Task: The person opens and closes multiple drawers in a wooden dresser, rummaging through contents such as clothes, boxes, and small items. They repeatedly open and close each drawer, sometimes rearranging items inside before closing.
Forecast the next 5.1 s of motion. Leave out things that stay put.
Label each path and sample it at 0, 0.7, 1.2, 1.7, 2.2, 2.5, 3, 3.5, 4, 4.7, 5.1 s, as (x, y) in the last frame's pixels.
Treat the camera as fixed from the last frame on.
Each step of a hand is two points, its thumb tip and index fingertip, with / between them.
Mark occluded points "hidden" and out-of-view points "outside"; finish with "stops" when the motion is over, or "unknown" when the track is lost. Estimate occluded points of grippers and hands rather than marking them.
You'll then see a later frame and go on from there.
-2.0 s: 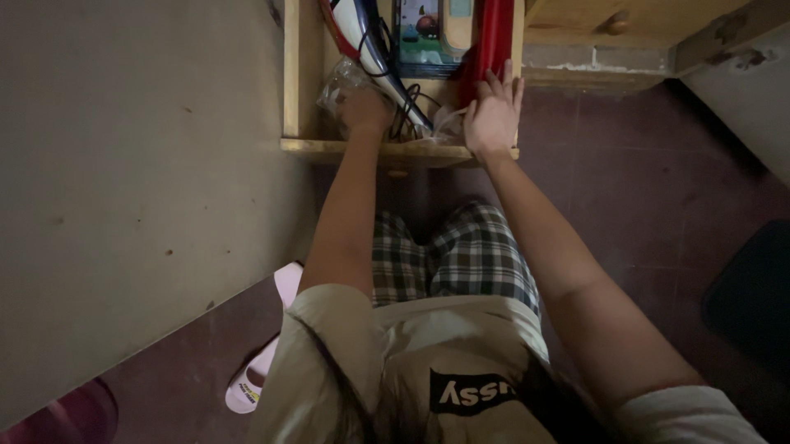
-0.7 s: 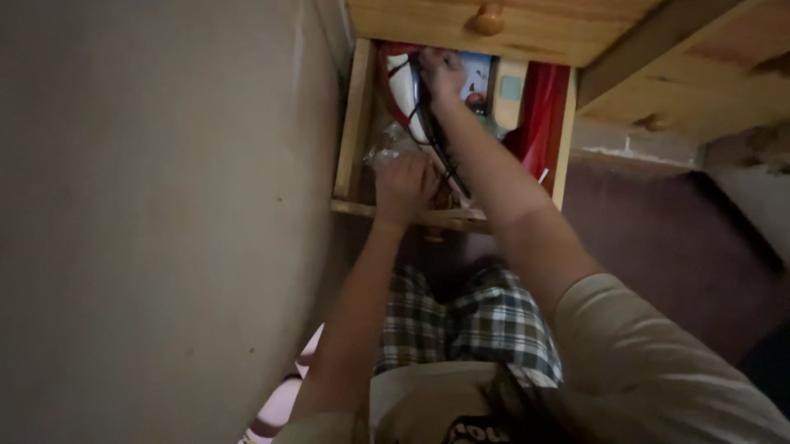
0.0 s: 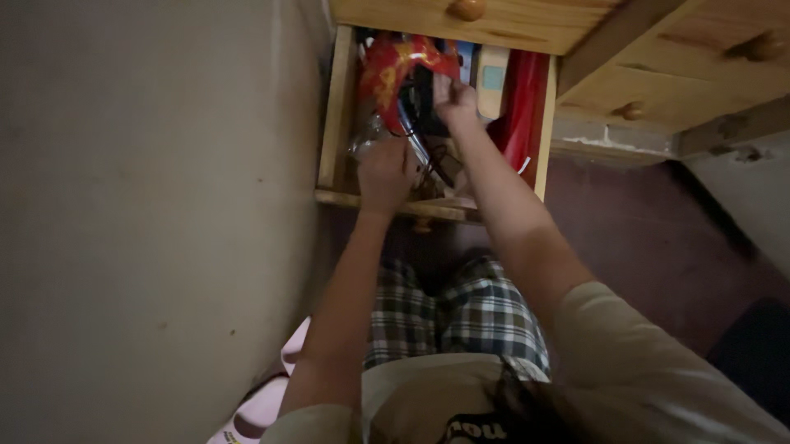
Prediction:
wooden drawer with mask and red umbrella: (437, 121) (437, 121) (437, 121) (437, 121) (437, 121) (437, 121) (437, 121) (437, 121) (441, 148) (445, 139) (444, 136)
beige oblong case with blue label: (491, 81) (505, 67) (454, 73) (496, 95) stops
blue picture tin box: (463, 64) (463, 64) (463, 64) (462, 74) (468, 73) (472, 81) (475, 73) (474, 115) stops
left hand: (411, 147)/(406, 146) (420, 148)/(414, 146) (420, 150)/(414, 150) (420, 155)/(414, 153) (417, 152)/(411, 148) (419, 157)/(413, 158) (416, 160)/(411, 156) (406, 171)/(401, 167) (434, 216)/(410, 184) (434, 211)/(410, 180) (434, 209)/(408, 180)
right hand: (455, 70)/(451, 60) (468, 85)/(503, 55) (435, 110)/(451, 62) (436, 122)/(431, 105) (451, 138)/(445, 122) (443, 128)/(439, 112) (443, 134)/(443, 104) (463, 199)/(480, 179) (451, 224)/(474, 198) (431, 199)/(442, 179) (431, 193)/(445, 176)

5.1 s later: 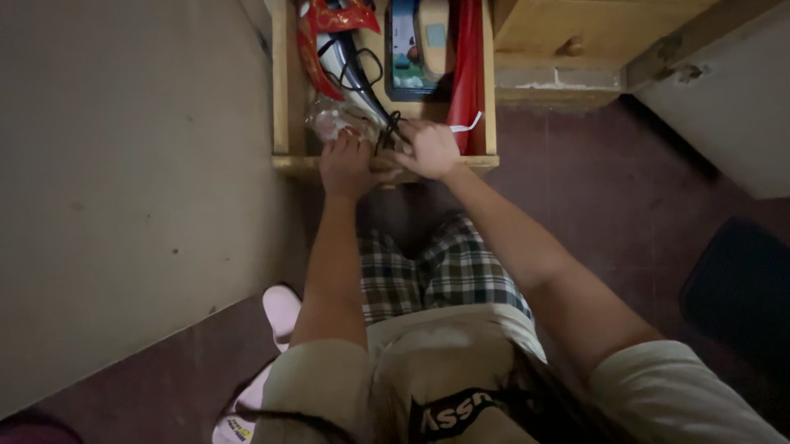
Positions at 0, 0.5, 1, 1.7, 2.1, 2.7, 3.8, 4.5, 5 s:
wooden drawer with mask and red umbrella: (384, 81) (383, 79) (378, 79) (380, 79) (382, 80) (381, 82) (382, 82) (385, 60) (389, 54)
left hand: (398, 172)/(367, 145) (398, 165)/(365, 144) (395, 167)/(361, 142) (396, 166)/(360, 143) (399, 167)/(362, 144) (392, 166)/(362, 141) (388, 168)/(351, 129) (384, 153)/(351, 107) (385, 146)/(356, 100)
right hand: (391, 155)/(404, 135) (388, 151)/(403, 136) (390, 148)/(397, 132) (383, 151)/(399, 135) (388, 150)/(402, 134) (387, 151)/(399, 139) (407, 166)/(421, 143) (405, 142)/(420, 109) (409, 138)/(423, 106)

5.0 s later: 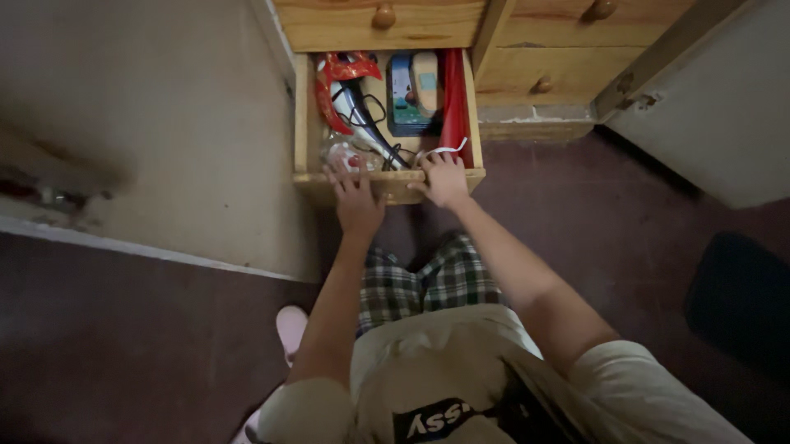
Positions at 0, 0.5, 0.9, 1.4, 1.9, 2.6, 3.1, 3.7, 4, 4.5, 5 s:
wooden drawer with mask and red umbrella: (386, 118) (387, 122) (379, 127) (376, 129) (359, 132) (350, 127) (351, 130) (349, 113) stops
left hand: (388, 195)/(361, 157) (396, 216)/(376, 189) (381, 205)/(342, 193) (376, 200)/(334, 201) (369, 195)/(357, 193) (364, 154)/(340, 141) (358, 112)/(330, 93) (390, 125)/(386, 103) (377, 145)/(377, 128) (366, 133)/(367, 117) (371, 134)/(370, 116)
right hand: (410, 187)/(420, 158) (427, 208)/(432, 194) (437, 200)/(447, 188) (434, 199)/(447, 188) (435, 192)/(447, 181) (434, 135)/(436, 125) (428, 97)/(436, 91) (386, 65)/(397, 29) (387, 57)/(385, 25) (380, 60)/(381, 18) (381, 60)/(383, 15)

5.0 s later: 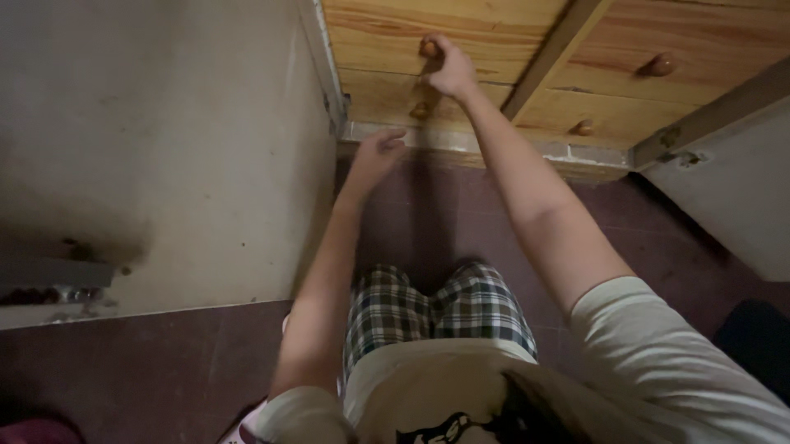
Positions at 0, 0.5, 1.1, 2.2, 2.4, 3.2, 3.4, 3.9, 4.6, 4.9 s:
wooden drawer with green container: (432, 43) (432, 43) (432, 43) (415, 94) (414, 106) (423, 146) (412, 147) (428, 204) (437, 229) (443, 215)
left hand: (402, 149)/(403, 132) (395, 145)/(397, 130) (396, 109)/(393, 92) (422, 143)/(418, 139) (420, 164)/(416, 160) (428, 233)/(420, 231) (415, 240)/(411, 234) (430, 278)/(426, 271) (403, 272)/(405, 268) (412, 238)/(413, 234)
right hand: (421, 81)/(428, 40) (422, 76)/(431, 35) (435, 83)/(451, 36) (456, 124)/(476, 91) (451, 140)/(477, 117) (461, 219)/(480, 199) (446, 224)/(450, 197) (464, 277)/(468, 262) (480, 302)/(474, 274) (520, 239)/(496, 231)

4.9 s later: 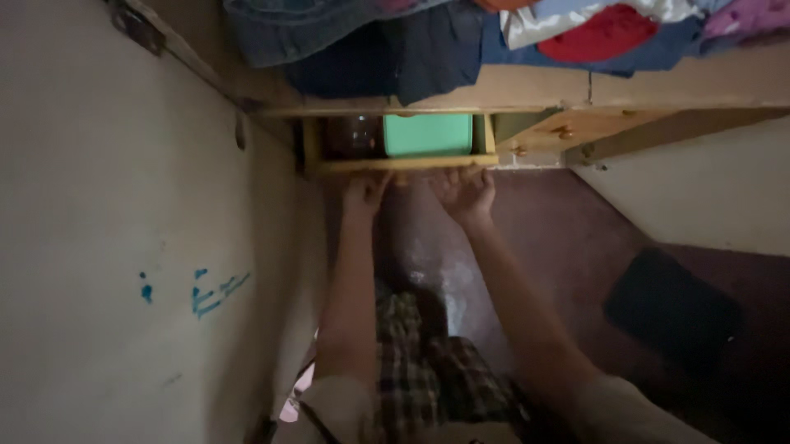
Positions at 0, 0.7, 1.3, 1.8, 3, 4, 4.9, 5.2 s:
wooden drawer with green container: (400, 143) (396, 137) (397, 73) (397, 73) hidden hidden hidden hidden
wooden drawer with small bottles and packets: (401, 111) (401, 111) (401, 111) (401, 111) (400, 87) (398, 102) (395, 92) (393, 105)
left hand: (367, 171)/(367, 167) (378, 120)/(386, 113) (406, 113)/(397, 94) (437, 76)/(424, 57) (382, 204)/(378, 196) (369, 163)/(362, 150) (368, 157)/(364, 144) (360, 155)/(366, 141)
right hand: (484, 167)/(458, 160) (451, 113)/(432, 111) (436, 82)/(417, 82) (436, 57)/(412, 51) (404, 114)/(414, 87) (404, 149)/(407, 126) (415, 136)/(431, 128) (428, 158)/(423, 151)

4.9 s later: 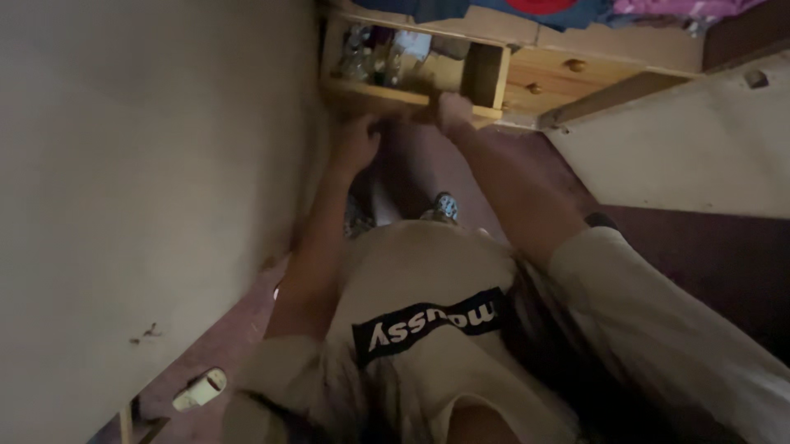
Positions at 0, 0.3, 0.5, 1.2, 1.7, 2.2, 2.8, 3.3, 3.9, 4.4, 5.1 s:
wooden drawer with small bottles and packets: (415, 68) (414, 80) (416, 81) (422, 90) (422, 83) (423, 83) (421, 76) (420, 89) (420, 89) (424, 89) (425, 100)
left hand: (377, 134)/(374, 120) (369, 130)/(376, 116) (375, 144)/(380, 128) (370, 155)/(377, 132) (373, 151)/(380, 123) (370, 143)/(375, 124) (371, 131)/(377, 125) (387, 78)/(384, 94) (379, 60)/(412, 64) (369, 109)/(380, 125) (360, 131)/(361, 131)
right hand: (425, 119)/(442, 113) (435, 144)/(431, 136) (439, 147)/(434, 144) (445, 152)/(443, 153) (441, 145)/(443, 143) (447, 150)/(446, 147) (450, 146)/(449, 145) (482, 67)/(451, 64) (470, 87)/(475, 73) (475, 123)/(469, 121) (492, 138)/(474, 138)

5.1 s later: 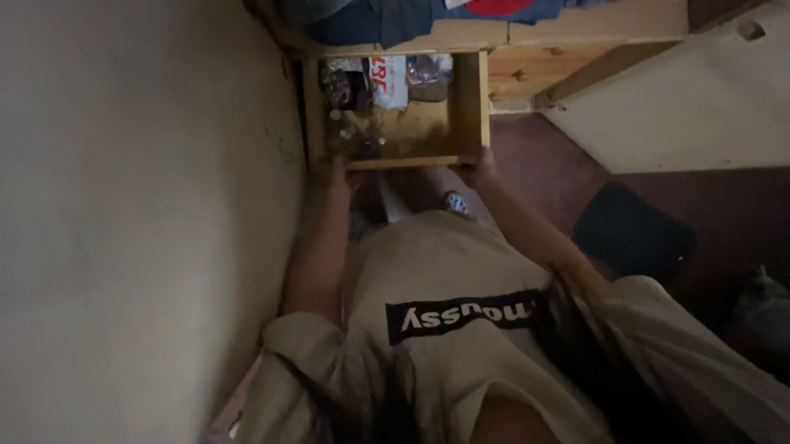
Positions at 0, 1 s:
left hand: (342, 152)/(343, 151) (343, 107)/(346, 98)
right hand: (474, 135)/(457, 137) (492, 105)/(460, 84)

